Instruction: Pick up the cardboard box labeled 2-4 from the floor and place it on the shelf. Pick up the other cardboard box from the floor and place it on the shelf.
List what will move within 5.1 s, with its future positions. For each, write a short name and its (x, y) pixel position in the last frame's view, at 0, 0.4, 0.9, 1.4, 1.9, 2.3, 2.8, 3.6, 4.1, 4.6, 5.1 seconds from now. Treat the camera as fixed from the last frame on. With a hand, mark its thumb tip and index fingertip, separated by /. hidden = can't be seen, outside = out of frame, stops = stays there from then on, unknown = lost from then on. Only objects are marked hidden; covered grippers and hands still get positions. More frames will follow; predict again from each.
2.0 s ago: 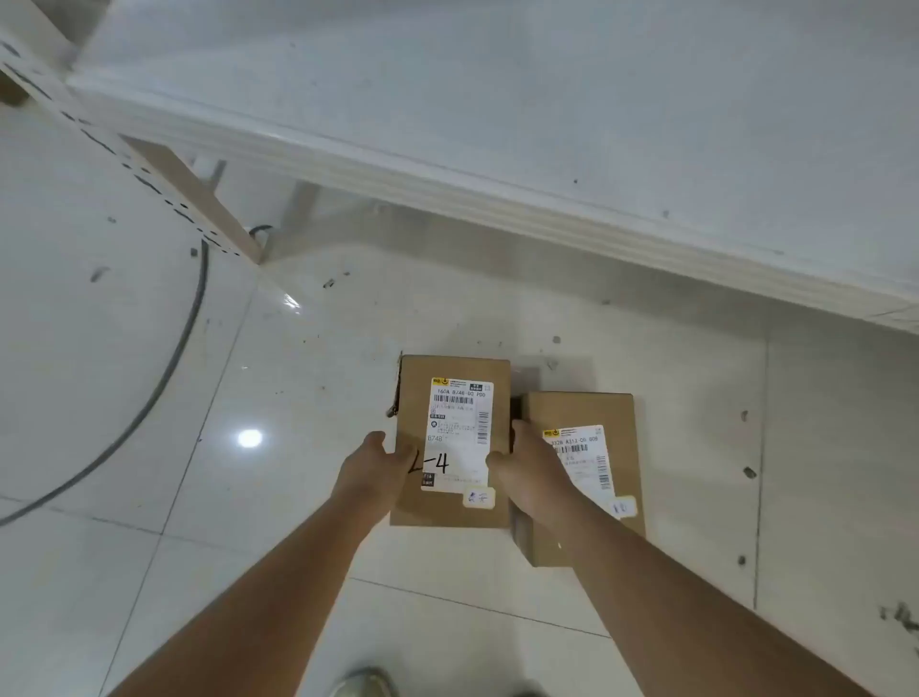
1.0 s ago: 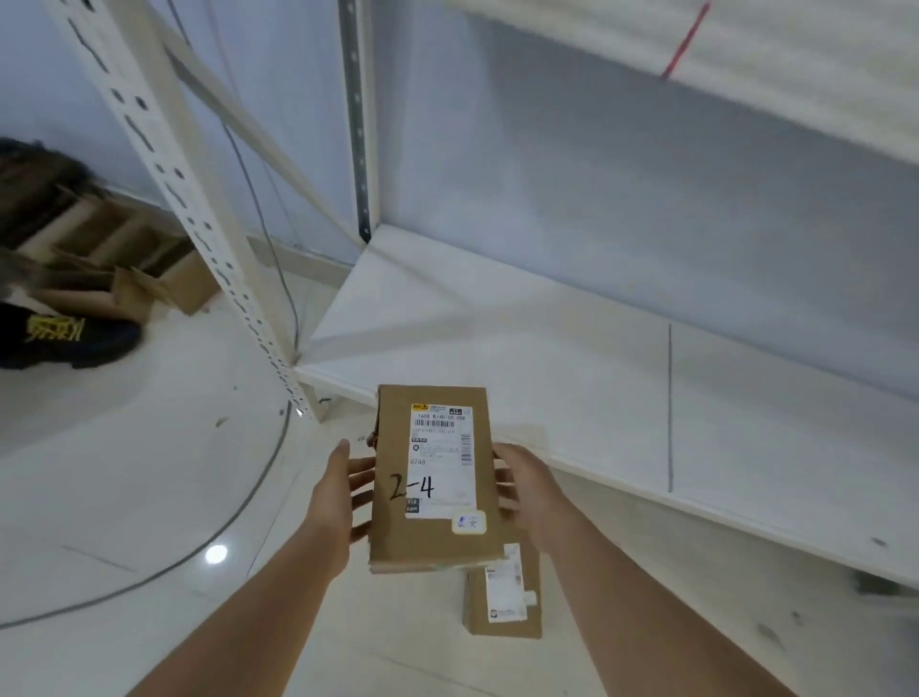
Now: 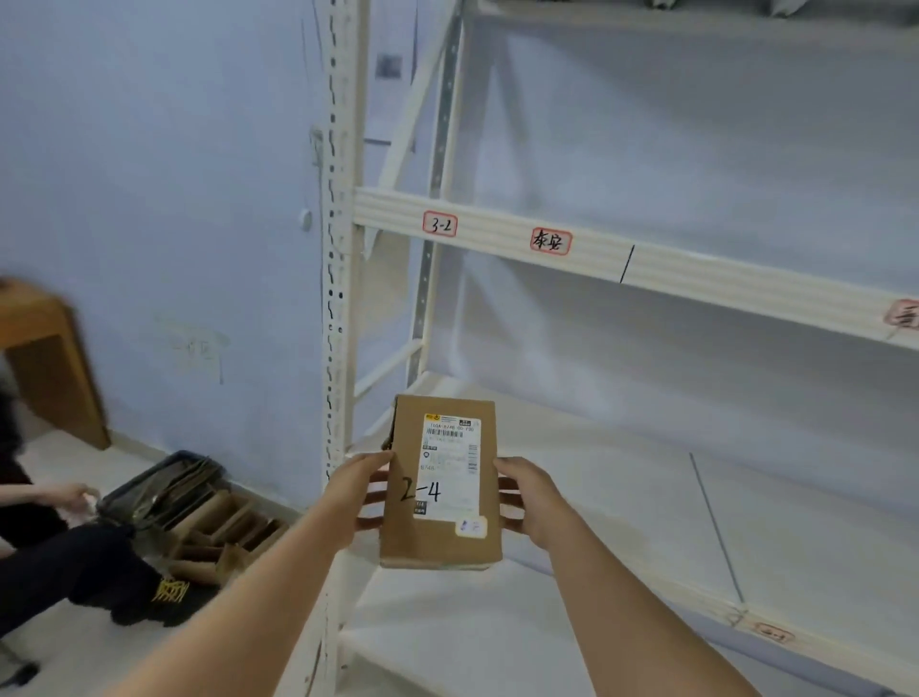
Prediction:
cardboard box labeled 2-4: (442, 481) (479, 388) (555, 235) (634, 159) (595, 116) (582, 149) (580, 145) hidden hidden hidden hidden
left hand: (393, 454)/(396, 463) (423, 352)/(425, 365) (489, 185)/(494, 200) (569, 105)/(577, 115) (536, 63)/(543, 71) (545, 150)/(530, 121) (523, 171)/(508, 164) (489, 510)/(483, 494) outside outside outside
right hand: (494, 464)/(487, 472) (546, 372)/(541, 378) (649, 220)/(651, 232) (744, 139)/(738, 131) (662, 119)/(664, 91) (626, 165)/(630, 148) (614, 200)/(625, 199) (541, 506)/(543, 494) outside outside outside

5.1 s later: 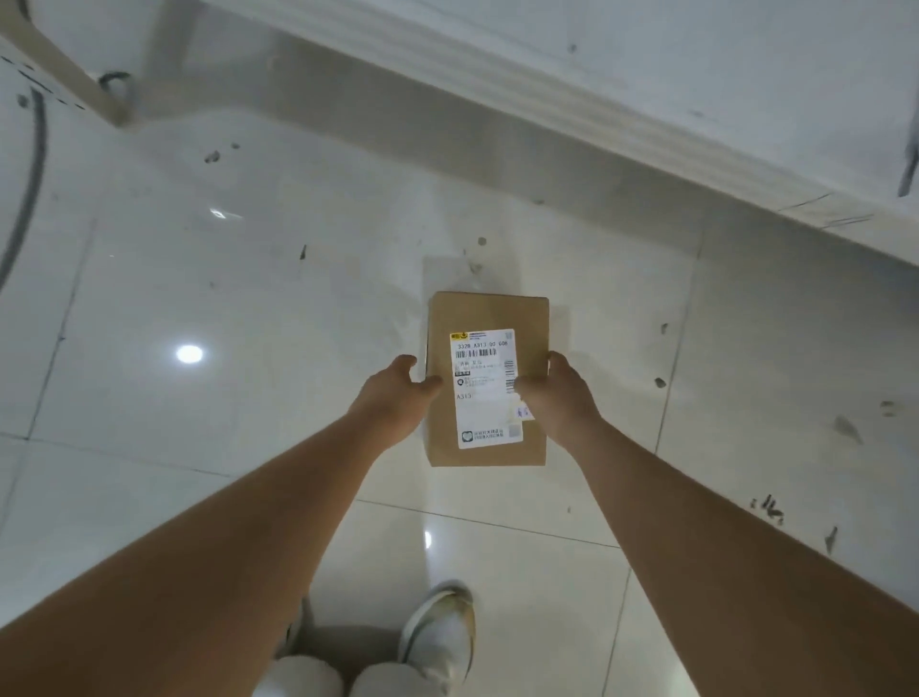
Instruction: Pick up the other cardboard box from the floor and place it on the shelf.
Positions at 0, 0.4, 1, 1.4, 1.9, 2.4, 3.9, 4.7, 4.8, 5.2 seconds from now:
cardboard box with white shipping label: (488, 379) (478, 373) (354, 146) hidden hidden hidden hidden hidden hidden hidden
left hand: (439, 374)/(416, 355) (422, 352)/(432, 355) outside unknown
right hand: (520, 379)/(532, 371) (509, 356)/(511, 357) (584, 88)/(618, 129) unknown

